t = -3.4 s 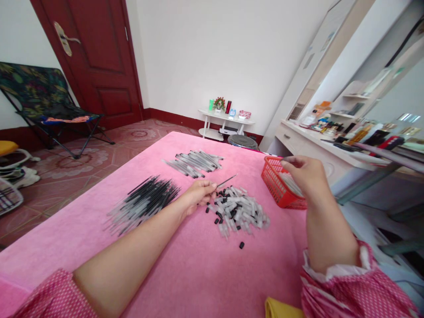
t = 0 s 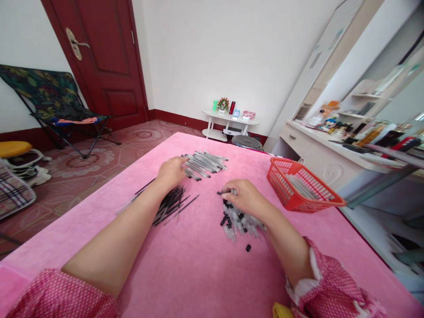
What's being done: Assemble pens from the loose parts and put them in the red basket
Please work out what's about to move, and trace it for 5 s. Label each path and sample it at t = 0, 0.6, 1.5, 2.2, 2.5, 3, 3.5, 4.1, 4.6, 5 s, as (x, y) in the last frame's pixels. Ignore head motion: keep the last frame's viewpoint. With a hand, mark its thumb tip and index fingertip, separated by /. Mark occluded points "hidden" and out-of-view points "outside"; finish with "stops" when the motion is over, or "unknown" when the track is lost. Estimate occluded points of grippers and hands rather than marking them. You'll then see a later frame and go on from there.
translucent gray pen barrel: hidden (184, 174) (195, 184) (222, 173) (224, 174) (224, 178) (227, 178) (226, 179) (227, 180) (224, 173)
left hand: (183, 167)/(188, 158) (177, 167)/(180, 163) (191, 183)/(199, 185) (224, 169)/(220, 165) (220, 169)/(218, 166) (217, 167)/(211, 181) (221, 172)/(215, 181) (221, 174)/(212, 185) (223, 176)/(213, 186) (217, 166)/(211, 183)
right hand: (225, 195)/(221, 197) (221, 196)/(219, 199) (222, 195)/(218, 197) (227, 183)/(225, 187) (231, 183)/(230, 192) (235, 185)/(234, 181) (236, 184)/(236, 180) (237, 184)/(236, 180) (236, 185)/(235, 181) (239, 175)/(237, 170)

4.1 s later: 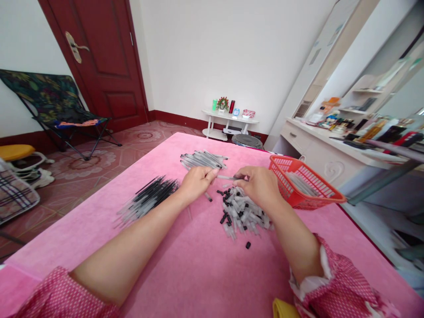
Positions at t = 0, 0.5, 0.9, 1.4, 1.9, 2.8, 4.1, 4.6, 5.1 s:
translucent gray pen barrel: (225, 178) (226, 179) (223, 171) (249, 167) (266, 162) (272, 161) (262, 161) (260, 162) (249, 167)
thin black pen refill: hidden hidden hidden hidden hidden (228, 180) (204, 223) (202, 213) hidden
left hand: (219, 172)/(211, 183) (222, 174)/(212, 185) (216, 165)/(210, 181) (229, 177)/(224, 181) (223, 177)/(221, 191) (225, 185)/(222, 194) (194, 209)/(211, 210) (200, 215)/(194, 217) (182, 199)/(177, 202)
right hand: (236, 182)/(235, 178) (235, 183)/(235, 179) (237, 173)/(236, 168) (238, 164)/(236, 171) (258, 157)/(255, 161) (261, 155)/(259, 162) (253, 157)/(248, 165) (251, 158)/(248, 166) (242, 163)/(240, 173)

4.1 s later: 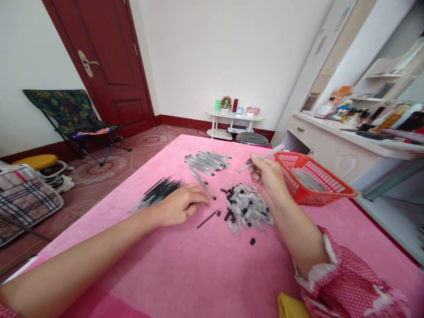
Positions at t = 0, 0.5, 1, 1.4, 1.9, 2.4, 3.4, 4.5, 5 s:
translucent gray pen barrel: (262, 157) (260, 158) (250, 164) (230, 186) (227, 185) (229, 180) (224, 182) (257, 174) hidden
thin black pen refill: (207, 219) (206, 210) hidden hidden hidden hidden hidden hidden hidden
left hand: (198, 207)/(214, 207) (204, 212)/(198, 214) (186, 197)/(182, 200) (223, 167)/(225, 160) (223, 182)/(222, 184) (227, 173)/(221, 185) (222, 178)/(215, 190) (206, 163)/(207, 175) (213, 167)/(214, 175)
right hand: (252, 154)/(248, 162) (251, 155)/(248, 163) (242, 160)/(241, 170) (226, 193)/(225, 196) (227, 192)/(236, 200) (234, 186)/(241, 192) (232, 183)/(234, 184) (253, 175)/(259, 181) (297, 144)/(295, 140)

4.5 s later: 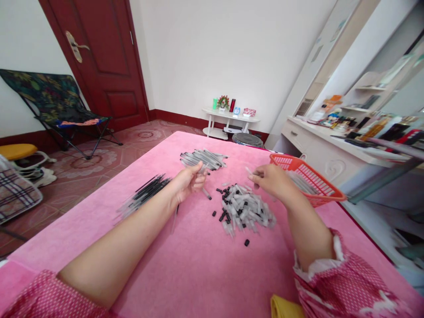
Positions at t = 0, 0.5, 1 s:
left hand: (203, 162)/(204, 174) (211, 166)/(211, 175) (224, 179)/(225, 174)
right hand: (250, 176)/(255, 183) (296, 147)/(293, 144) (256, 168)/(252, 163)

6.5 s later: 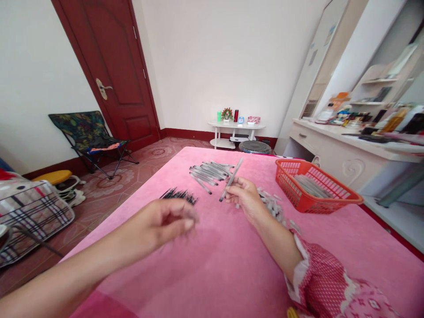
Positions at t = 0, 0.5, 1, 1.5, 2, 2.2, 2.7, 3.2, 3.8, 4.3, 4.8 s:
translucent gray pen barrel: (231, 179) (244, 176) (242, 178) (240, 179) (241, 179) (240, 179) (240, 178) (249, 174) (255, 171) (253, 171) (240, 181)
thin black pen refill: hidden hidden hidden hidden hidden hidden hidden (223, 192) (227, 192) (215, 194) (192, 199)
right hand: (226, 188)/(227, 183) (235, 179)/(237, 180) (231, 182)/(233, 182) (230, 183)/(232, 183) (230, 183)/(232, 183) (230, 183)/(232, 183) (230, 183)/(232, 184) (239, 176)/(241, 176) (248, 171)/(251, 172) (244, 173)/(246, 174) (232, 187)/(233, 188)

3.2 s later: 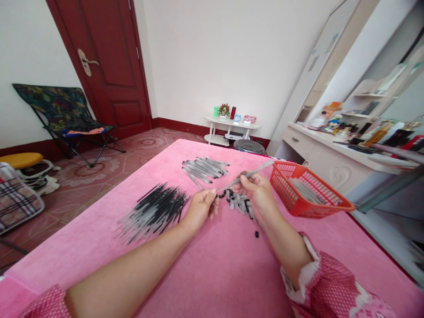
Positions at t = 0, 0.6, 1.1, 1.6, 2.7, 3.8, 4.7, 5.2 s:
translucent gray pen barrel: (250, 174) (257, 172) (255, 172) (240, 181) (216, 195) (261, 175) hidden hidden
thin black pen refill: (220, 192) (224, 192) (211, 194) (184, 197) hidden hidden hidden hidden
left hand: (218, 189)/(219, 205) (236, 208)/(232, 189) (220, 200)/(217, 209) (189, 188)/(183, 188) (212, 186)/(215, 190) (202, 172)/(203, 184) (230, 197)/(228, 190) (227, 216)/(223, 224)
right hand: (239, 176)/(241, 176) (250, 171)/(252, 173) (245, 173)/(247, 175) (231, 188)/(231, 189) (225, 211)/(225, 216) (258, 180)/(259, 185) (227, 204)/(221, 201) (226, 186)/(222, 185)

